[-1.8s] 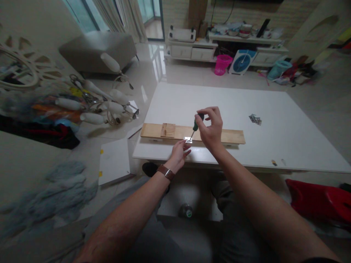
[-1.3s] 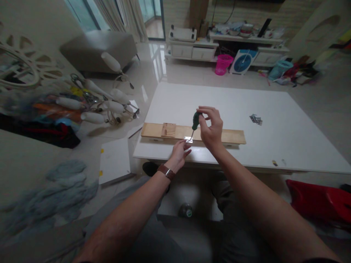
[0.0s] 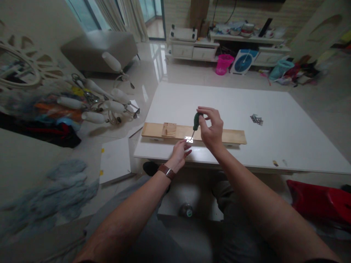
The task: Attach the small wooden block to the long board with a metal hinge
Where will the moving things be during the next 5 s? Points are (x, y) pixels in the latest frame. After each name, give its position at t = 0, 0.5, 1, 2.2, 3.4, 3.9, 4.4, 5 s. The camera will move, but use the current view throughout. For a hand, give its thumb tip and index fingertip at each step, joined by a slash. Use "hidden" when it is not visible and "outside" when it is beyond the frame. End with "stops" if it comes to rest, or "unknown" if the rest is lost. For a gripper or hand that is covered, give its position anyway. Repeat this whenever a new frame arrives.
green-handled screwdriver: (196, 124) (195, 123) (196, 124) (198, 122) (229, 129) (229, 135) (228, 134) (224, 133)
right hand: (200, 116)/(196, 113) (200, 116)/(194, 112) (200, 118)/(196, 113) (197, 120)/(198, 112) (226, 123)/(234, 114) (227, 133)/(230, 129) (226, 133)/(230, 129) (223, 133)/(227, 128)

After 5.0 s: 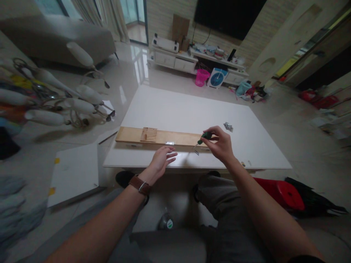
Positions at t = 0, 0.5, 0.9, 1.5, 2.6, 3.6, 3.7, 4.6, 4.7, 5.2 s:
green-handled screwdriver: (203, 139) (195, 139) (192, 140) (191, 141) (189, 137) (176, 125) (176, 125) (173, 124) (172, 124) (168, 123)
small metal screw: hidden (177, 156) (175, 154) (174, 156) (175, 156) (165, 144) (165, 144) hidden hidden hidden
left hand: (172, 150)/(173, 150) (174, 159)/(176, 154) (176, 158)/(177, 155) (177, 157)/(176, 159) (177, 156)/(176, 158) (173, 161)/(171, 153) (173, 161)/(171, 154) (165, 146)/(167, 144) (164, 141)/(165, 138) (169, 131)/(167, 126)
right hand: (202, 138)/(205, 133) (194, 140)/(197, 133) (192, 140)/(196, 133) (192, 141)/(196, 133) (188, 136)/(195, 125) (176, 123)/(181, 111) (175, 123)/(180, 111) (172, 125)/(171, 112) (171, 125)/(170, 112) (165, 127)/(169, 114)

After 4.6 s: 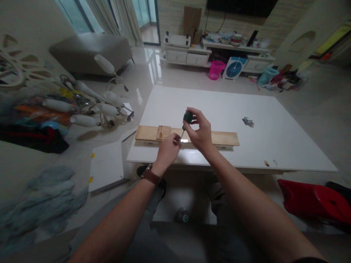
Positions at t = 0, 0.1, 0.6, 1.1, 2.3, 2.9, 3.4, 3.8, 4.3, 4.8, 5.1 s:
left hand: (179, 143)/(181, 141) (179, 138)/(179, 135) (183, 129)/(181, 124) (183, 126)/(182, 119) (184, 125)/(181, 118) (181, 127)/(182, 118) (181, 128)/(181, 118) (183, 129)/(182, 120) (183, 130)/(182, 120) (182, 130)/(181, 120) (182, 128)/(180, 118)
right hand: (186, 122)/(184, 109) (185, 123)/(183, 109) (179, 124)/(183, 112) (184, 123)/(182, 108) (183, 124)/(183, 111) (183, 125)/(182, 111) (182, 125)/(182, 111) stops

